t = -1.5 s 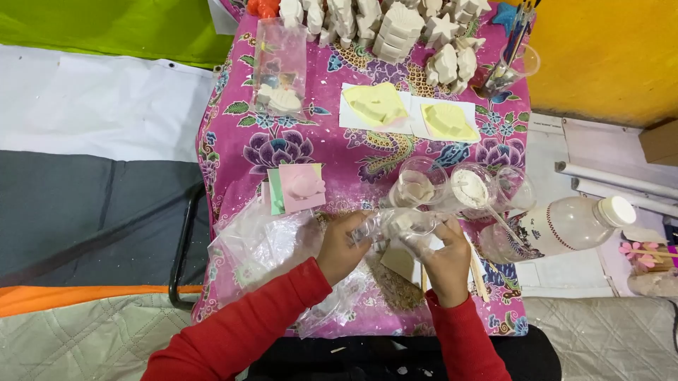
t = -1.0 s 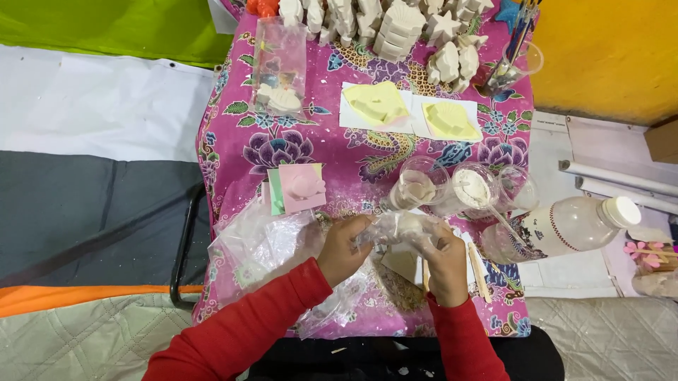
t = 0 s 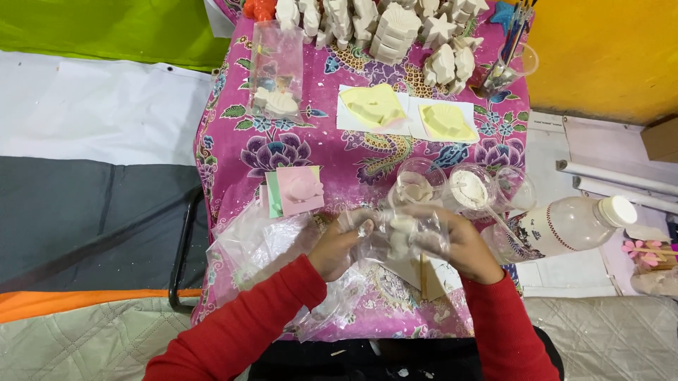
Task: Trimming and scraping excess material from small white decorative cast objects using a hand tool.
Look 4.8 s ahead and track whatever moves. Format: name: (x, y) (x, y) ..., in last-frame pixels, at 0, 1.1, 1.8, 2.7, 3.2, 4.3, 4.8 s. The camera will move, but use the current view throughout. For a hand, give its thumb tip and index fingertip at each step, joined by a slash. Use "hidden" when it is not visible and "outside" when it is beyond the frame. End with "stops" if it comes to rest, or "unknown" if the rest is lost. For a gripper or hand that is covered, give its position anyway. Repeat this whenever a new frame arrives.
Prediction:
clear plastic bag with white cast figure: (396, 233) (387, 221) (401, 210) (394, 233) (394, 236) (416, 203) (410, 196)
left hand: (371, 222)/(377, 223) (345, 225)/(381, 202) (372, 222)/(385, 204) (366, 222)/(374, 218) (379, 237)/(387, 220) (362, 230)/(375, 214) (381, 237)/(378, 219)
right hand: (410, 236)/(404, 213) (428, 203)/(420, 204) (445, 188)/(432, 181) (408, 241)/(410, 232) (419, 254)/(416, 257) (433, 196)/(452, 156) (438, 178)/(456, 141)

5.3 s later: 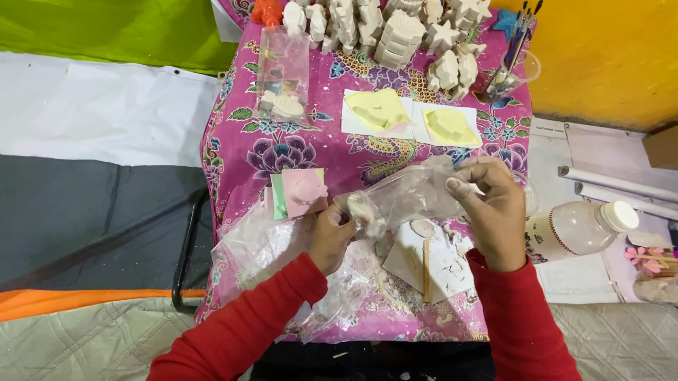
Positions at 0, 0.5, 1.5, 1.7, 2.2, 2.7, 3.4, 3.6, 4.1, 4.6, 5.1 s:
clear plastic bag with white cast figure: (403, 198) (400, 201) (402, 200) (394, 193) (383, 182) (380, 198) (383, 193) (381, 194) (379, 179) (392, 188) (374, 179)
small green paint pot: hidden hidden hidden hidden hidden hidden hidden hidden (543, 52) (460, 160) hidden
left hand: (370, 215)/(363, 204) (354, 210)/(351, 205) (359, 210)/(358, 205) (350, 200)/(349, 197) (336, 189)/(349, 192) (327, 205)/(342, 203) (332, 203)/(341, 198) (334, 203)/(341, 197) (329, 192)/(335, 210) (336, 203)/(337, 209) (334, 192)/(344, 206)
right hand: (450, 180)/(459, 175) (463, 177)/(458, 182) (441, 189)/(438, 182) (459, 171)/(433, 181) (557, 35)/(554, 49) (514, 80)/(517, 74) (514, 76)/(519, 80) (529, 59)/(528, 71) (564, 31)/(576, 44) (474, 158)/(467, 158) (399, 151)/(401, 155)

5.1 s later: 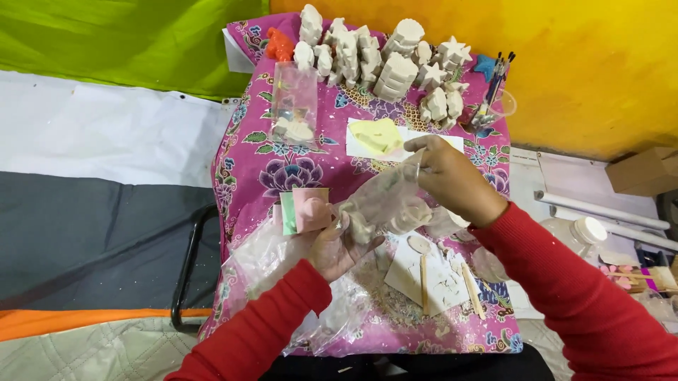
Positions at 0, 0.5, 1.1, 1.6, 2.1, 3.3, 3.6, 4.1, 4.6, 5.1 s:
clear plastic bag with white cast figure: (381, 199) (385, 197) (389, 206) (386, 203) (396, 201) (372, 176) (382, 125) (342, 111) (332, 111) (331, 118)
thin blue paintbrush: hidden hidden (504, 82) (540, 56) (509, 154) (367, 169) (348, 140) (332, 114) (322, 112) (321, 117)
left hand: (343, 211)/(353, 224) (336, 211)/(351, 207) (336, 216)/(348, 221) (334, 218)/(346, 217) (346, 215)/(349, 226) (329, 208)/(342, 216) (307, 197)/(301, 171) (300, 196)/(296, 175) (303, 195)/(301, 174) (311, 198)/(308, 179)
right hand: (405, 174)/(405, 178) (492, 106)/(490, 101) (497, 66)/(511, 83) (563, 32)/(558, 46) (564, 131)/(558, 140) (352, 198)/(355, 184) (376, 132)/(375, 137) (341, 120)/(339, 123) (323, 124)/(331, 123) (333, 158)/(327, 153)

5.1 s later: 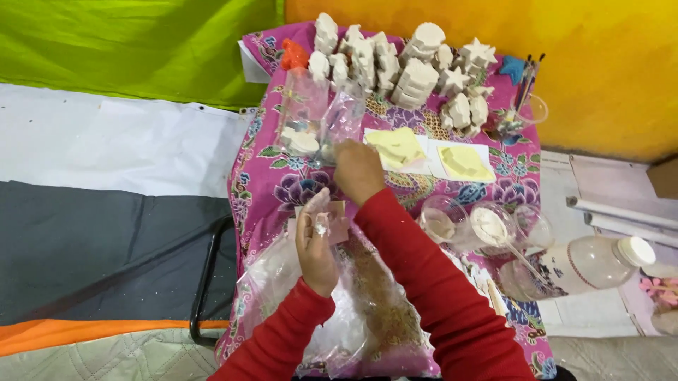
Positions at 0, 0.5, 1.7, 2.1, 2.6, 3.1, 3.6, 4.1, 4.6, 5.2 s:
white shell-shaped cast: (429, 34) (429, 34) (429, 34) (429, 34) (429, 34) (433, 34) (436, 26) (402, 165) (392, 231) (410, 237)
left hand: (321, 212)/(319, 192) (343, 220)/(336, 212) (343, 277)/(340, 253) (393, 220)/(390, 237) (396, 244)/(402, 245) (414, 245)/(403, 253) (416, 243)/(400, 251) (363, 226)/(380, 206) (402, 241)/(396, 217) (408, 244)/(412, 244)
right hand: (346, 167)/(340, 162) (393, 176)/(388, 155) (361, 321)/(359, 310) (416, 254)/(396, 246) (444, 61)/(441, 66) (445, 67)/(426, 18) (435, 44)/(432, 19) (402, 186)/(384, 142) (404, 255)/(426, 217) (442, 330)/(438, 309)

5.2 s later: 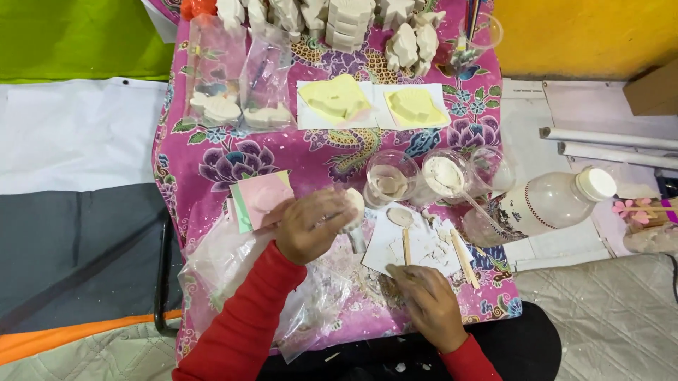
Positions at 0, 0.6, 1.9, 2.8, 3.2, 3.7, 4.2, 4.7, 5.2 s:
white shell-shaped cast: (353, 203) (332, 197) (313, 194) (315, 192) (320, 199) (316, 202) (314, 209) (312, 200) (312, 207)
small gray and white scraping tool: (356, 239) (356, 239) (385, 241) (324, 213) (315, 218) (318, 210) (324, 199) (300, 223) (320, 204)
left hand: (351, 211)/(352, 211) (330, 201)/(325, 191) (307, 182)/(323, 170) (296, 180)/(329, 180) (305, 181)/(331, 181) (306, 188)/(321, 183) (307, 183)/(326, 189) (301, 187)/(317, 181) (305, 184)/(320, 183)
right hand: (403, 289)/(395, 271) (448, 261)/(445, 253) (393, 244)/(375, 229) (325, 223)/(331, 200) (323, 218)/(319, 208) (329, 211)/(321, 208) (328, 203)/(328, 191) (315, 233)/(305, 218) (333, 205)/(326, 195)

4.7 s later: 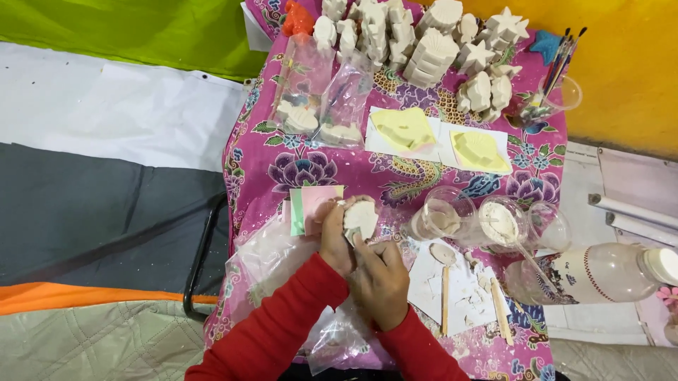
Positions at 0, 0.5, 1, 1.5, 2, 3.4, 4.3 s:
small gray and white scraping tool: (353, 239) (375, 225) (359, 234) (366, 230) (373, 225) (375, 225) (364, 229)
left hand: (352, 204)/(370, 202) (358, 202)/(373, 204) (356, 210)/(367, 209) (355, 209)/(363, 207) (352, 202)/(365, 202) (366, 205)/(378, 210) (354, 207)/(365, 206)
right hand: (361, 251)/(358, 235) (385, 228)/(381, 217) (364, 239)/(356, 238) (374, 232)/(366, 232) (380, 230)/(373, 217) (383, 224)/(374, 222) (373, 234)/(359, 228)

